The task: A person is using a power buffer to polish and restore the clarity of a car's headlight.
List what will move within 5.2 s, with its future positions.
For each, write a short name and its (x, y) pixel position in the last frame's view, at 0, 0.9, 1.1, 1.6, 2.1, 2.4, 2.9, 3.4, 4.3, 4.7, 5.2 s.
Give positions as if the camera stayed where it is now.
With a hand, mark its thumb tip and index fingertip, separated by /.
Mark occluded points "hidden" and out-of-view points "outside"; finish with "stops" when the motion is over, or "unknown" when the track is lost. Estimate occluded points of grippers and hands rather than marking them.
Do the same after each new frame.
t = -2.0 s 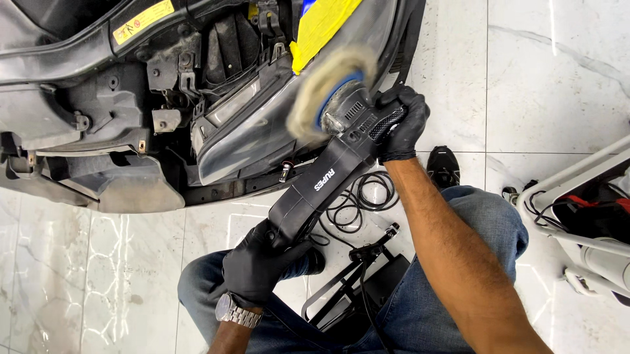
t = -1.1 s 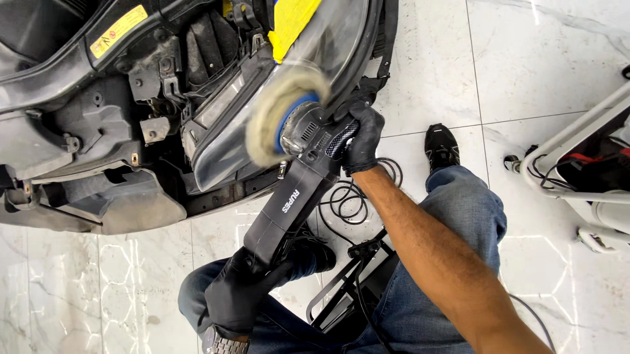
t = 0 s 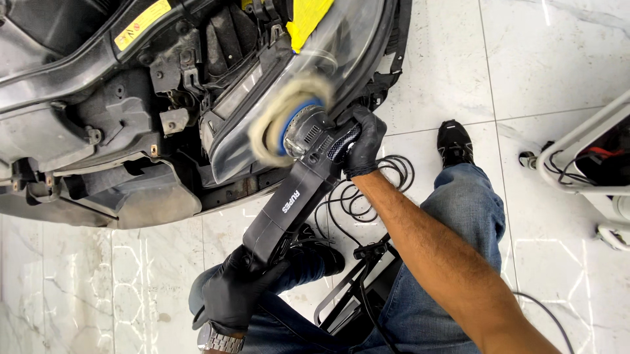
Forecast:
black RUPES power buffer with wool pad: (303, 174) (323, 150) (321, 152) (323, 148) (321, 148) (321, 149) (322, 147) (323, 146) (325, 145) (322, 151) (322, 155)
left hand: (287, 266)/(255, 262) (306, 248)/(270, 249) (305, 248)/(267, 255) (307, 245)/(269, 249) (306, 244)/(271, 246) (306, 245)/(271, 245) (306, 244)/(270, 247) (310, 241)/(275, 245) (312, 240)/(276, 242) (310, 245)/(274, 245) (308, 248)/(272, 244)
right hand: (356, 112)/(346, 120) (381, 85)/(370, 92) (377, 87)/(366, 98) (381, 85)/(372, 92) (379, 86)/(372, 86) (380, 85)/(373, 84) (382, 85)/(381, 85) (384, 83)/(373, 88) (383, 83)/(373, 88) (380, 88)/(369, 96) (380, 91)/(371, 99)

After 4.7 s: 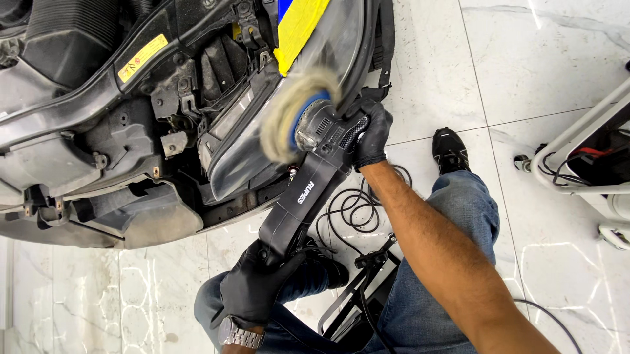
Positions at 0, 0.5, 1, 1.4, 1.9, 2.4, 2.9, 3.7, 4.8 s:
black RUPES power buffer with wool pad: (314, 166) (314, 170) (306, 174) (292, 195) (308, 180) (286, 192) (270, 211) (281, 195) (252, 215)
left hand: (307, 258)/(272, 259) (305, 261)/(270, 258) (301, 264)/(267, 266) (285, 283)/(254, 287) (292, 268)/(260, 245) (274, 280)/(238, 266) (259, 299)/(228, 297) (261, 277)/(228, 263) (233, 298)/(200, 288)
right hand: (365, 105)/(355, 112) (365, 107)/(357, 115) (359, 114)/(352, 120) (338, 133)/(327, 143) (359, 117)/(345, 128) (338, 138)/(325, 146) (318, 156)/(306, 163) (340, 144)/(325, 151) (305, 165)/(295, 164)

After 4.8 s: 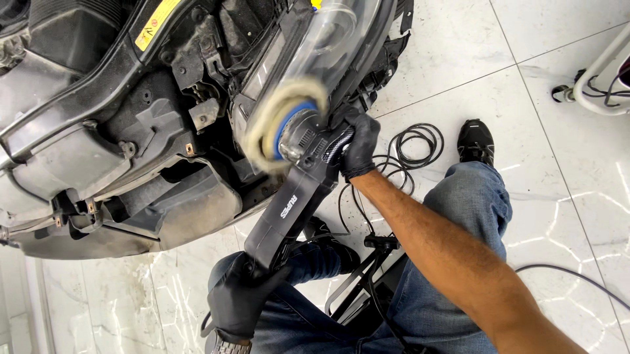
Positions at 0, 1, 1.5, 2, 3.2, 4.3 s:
black RUPES power buffer with wool pad: (296, 180) (313, 156) (304, 168) (333, 132) (295, 175) (289, 183)
left hand: (290, 272)/(252, 267) (308, 252)/(275, 250) (303, 264)/(273, 262) (327, 229)/(289, 236) (281, 269)/(243, 266) (269, 257)/(239, 242)
right hand: (345, 115)/(334, 116) (368, 87)/(359, 90) (356, 99)/(346, 104) (391, 61)/(380, 66) (351, 115)/(335, 124) (357, 122)/(341, 135)

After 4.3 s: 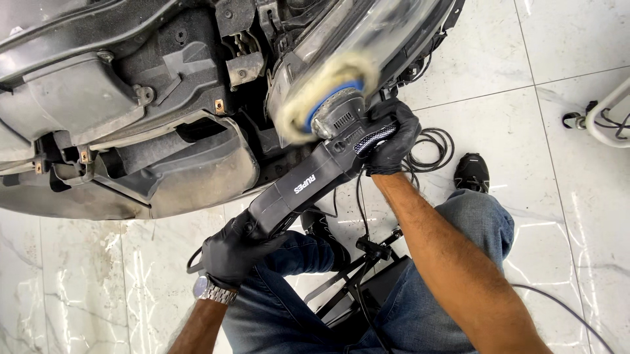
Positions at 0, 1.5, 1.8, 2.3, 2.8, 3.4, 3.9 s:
black RUPES power buffer with wool pad: (319, 160) (301, 166) (307, 159) (321, 149) (326, 147) (338, 152) (339, 151)
left hand: (283, 237)/(253, 217) (270, 247)/(237, 230) (275, 240)/(243, 226) (290, 232)/(253, 234) (295, 240)/(263, 222) (317, 251)/(279, 233) (322, 248)/(282, 225)
right hand: (405, 107)/(383, 119) (379, 110)/(360, 122) (390, 103)/(370, 115) (401, 93)/(386, 99) (404, 87)/(387, 94) (404, 85)/(393, 92) (405, 83)/(397, 92)

